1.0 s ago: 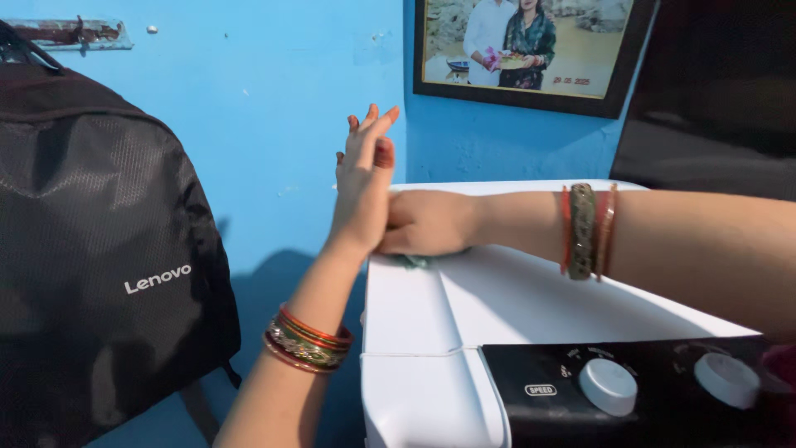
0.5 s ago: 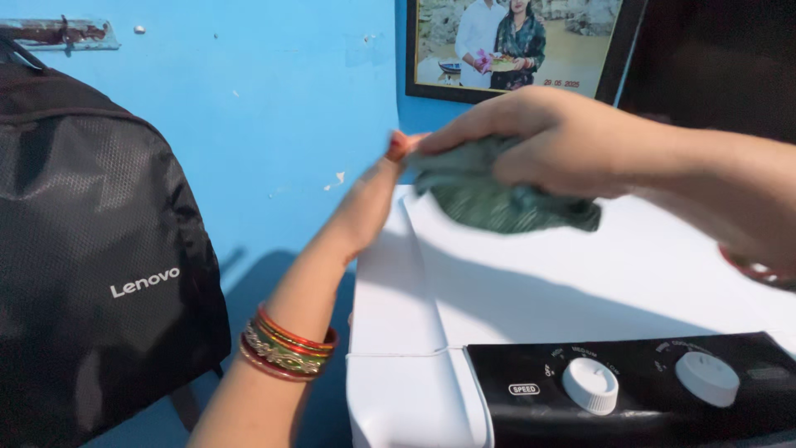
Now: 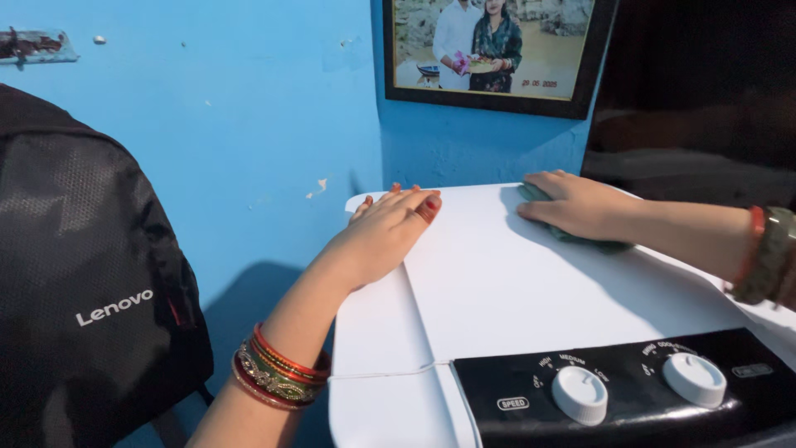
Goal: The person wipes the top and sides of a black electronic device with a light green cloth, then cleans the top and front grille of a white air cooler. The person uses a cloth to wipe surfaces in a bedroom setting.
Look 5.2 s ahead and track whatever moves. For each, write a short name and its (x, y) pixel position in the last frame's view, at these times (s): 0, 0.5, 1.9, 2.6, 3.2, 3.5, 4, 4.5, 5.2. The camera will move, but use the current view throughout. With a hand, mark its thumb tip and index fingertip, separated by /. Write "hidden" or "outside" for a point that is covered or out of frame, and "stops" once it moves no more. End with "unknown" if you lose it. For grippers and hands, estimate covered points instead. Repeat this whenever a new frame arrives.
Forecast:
light green cloth: (566, 224) (485, 257) outside (510, 310) outside outside outside outside outside
left hand: (430, 205)/(431, 191) (402, 175)/(414, 161) (442, 323)/(421, 273) (387, 314)/(409, 255) (236, 349)/(356, 248) (329, 365)/(391, 277) (253, 414)/(390, 292) (338, 386)/(404, 305) (305, 430)/(407, 314)
right hand: (524, 212)/(532, 180) (421, 235)/(431, 196) outside/(548, 447) (530, 336)/(527, 317) outside outside outside outside outside

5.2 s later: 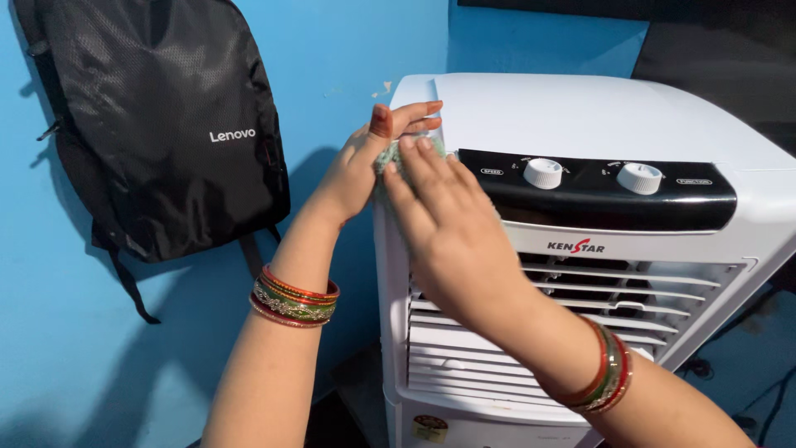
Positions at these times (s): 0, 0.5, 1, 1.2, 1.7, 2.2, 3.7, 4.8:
light green cloth: (404, 156) (496, 263) (389, 191) (423, 227) (593, 259) (393, 221) (480, 255) (438, 134)
left hand: (374, 111)/(436, 111) (406, 151)/(415, 104) (372, 170)/(366, 87) (371, 174)/(370, 93) (370, 171)/(389, 109) (373, 182)/(381, 113) (457, 218)/(452, 171) (382, 228)/(383, 153)
right hand: (427, 223)/(389, 162) (465, 308)/(435, 274) (399, 244)/(372, 204) (440, 271)/(411, 238) (603, 272)/(592, 251) (389, 258)/(381, 245) (503, 269)/(490, 232) (441, 163)/(438, 124)

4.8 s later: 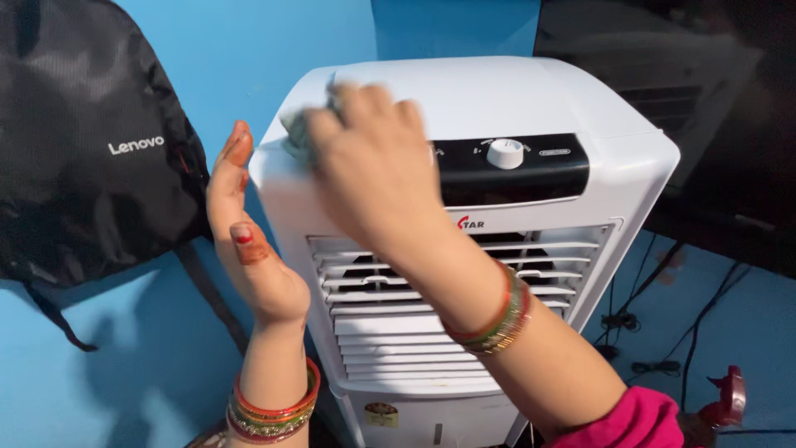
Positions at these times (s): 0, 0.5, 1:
light green cloth: (308, 124) (408, 165) (606, 160)
left hand: (234, 228)/(251, 148) (417, 205)/(387, 133) (425, 194)/(387, 157)
right hand: (319, 154)/(306, 114) (408, 231)/(396, 217) (612, 202)/(600, 166)

